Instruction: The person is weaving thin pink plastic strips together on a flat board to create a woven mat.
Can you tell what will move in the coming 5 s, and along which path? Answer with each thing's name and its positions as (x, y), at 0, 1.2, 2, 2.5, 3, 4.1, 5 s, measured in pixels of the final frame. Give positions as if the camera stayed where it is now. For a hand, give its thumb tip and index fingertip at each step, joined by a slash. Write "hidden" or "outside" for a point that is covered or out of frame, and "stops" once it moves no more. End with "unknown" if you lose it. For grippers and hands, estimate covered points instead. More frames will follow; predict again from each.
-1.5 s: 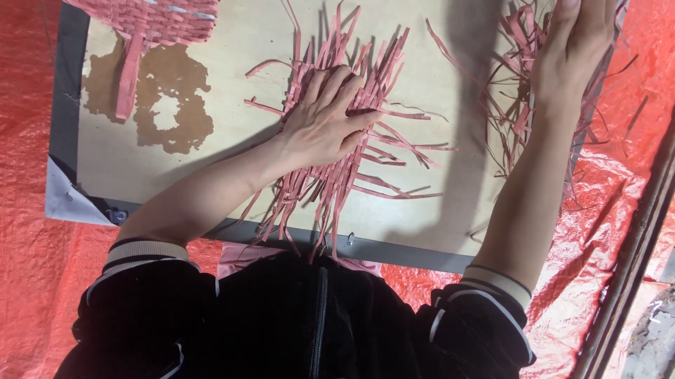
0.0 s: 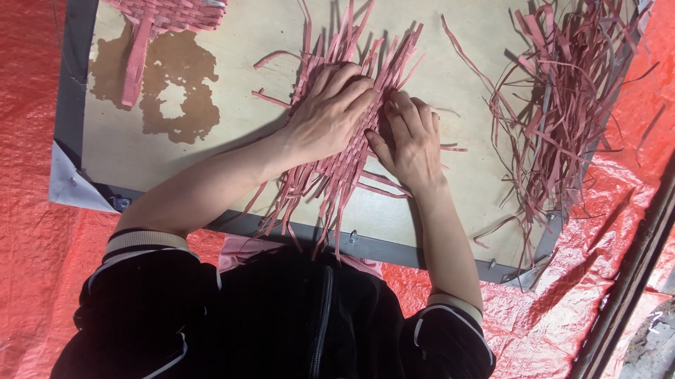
left hand: (357, 107)/(374, 91) (352, 101)/(371, 88) (343, 90)/(369, 74) (358, 135)/(361, 104) (360, 149)/(368, 113) (359, 158)/(366, 117) (357, 155)/(366, 117)
right hand: (366, 133)/(386, 108) (369, 133)/(369, 106) (368, 138)/(363, 111) (425, 188)/(430, 160) (418, 100)/(404, 90) (419, 32)/(416, 30) (426, 32)/(422, 37)

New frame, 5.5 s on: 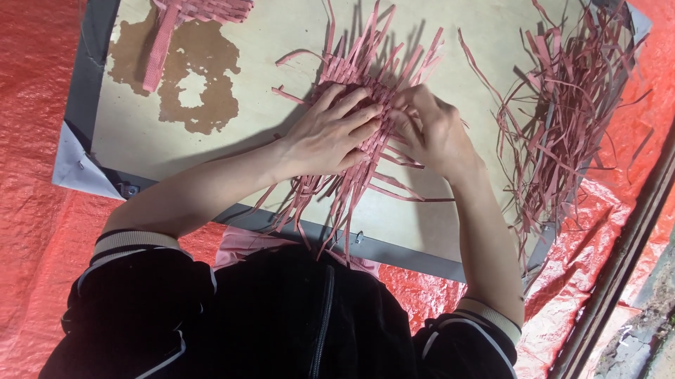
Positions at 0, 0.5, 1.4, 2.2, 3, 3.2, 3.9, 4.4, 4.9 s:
right hand: (386, 113)/(395, 105) (422, 86)/(391, 84) (396, 89)/(393, 91) (395, 95)/(398, 88) (384, 99)/(391, 100) (387, 101)/(388, 99) (400, 92)/(392, 95) (398, 98)/(386, 106) (388, 98)/(389, 102)

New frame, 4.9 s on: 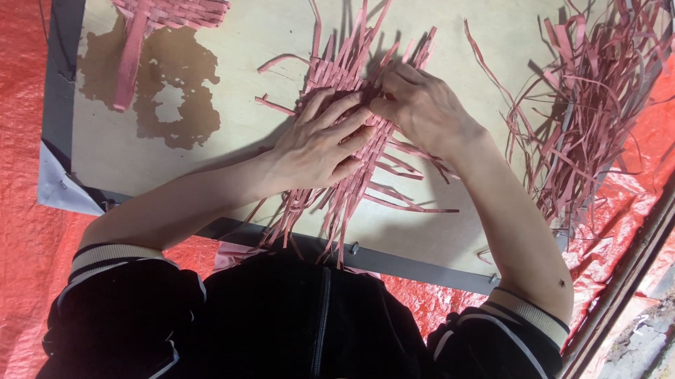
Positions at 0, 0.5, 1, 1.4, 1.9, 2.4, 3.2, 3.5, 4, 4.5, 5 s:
right hand: (383, 104)/(384, 109) (392, 96)/(387, 105) (400, 100)/(388, 114) (377, 108)/(383, 114) (386, 93)/(390, 104) (358, 154)/(379, 132) (376, 142)/(379, 139) (386, 131)/(387, 126) (413, 99)/(405, 96) (395, 113)/(388, 99) (369, 142)/(362, 141)

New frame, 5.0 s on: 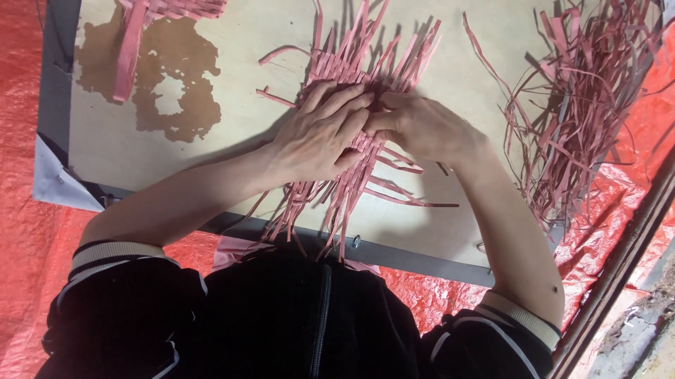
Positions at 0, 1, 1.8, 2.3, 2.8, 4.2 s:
partly woven pink mat with loose strip ends: (339, 122) (337, 122) (338, 121) (338, 119) (337, 122) (353, 88)
left hand: (359, 155)/(365, 116) (361, 154)/(366, 119) (363, 156)/(358, 129) (365, 155)/(359, 127) (362, 153)/(351, 132) (233, 192)/(234, 136)
right hand: (369, 135)/(363, 135) (384, 117)/(385, 133) (369, 117)/(375, 125) (378, 118)/(376, 123) (370, 122)/(374, 129) (378, 135)/(379, 139)

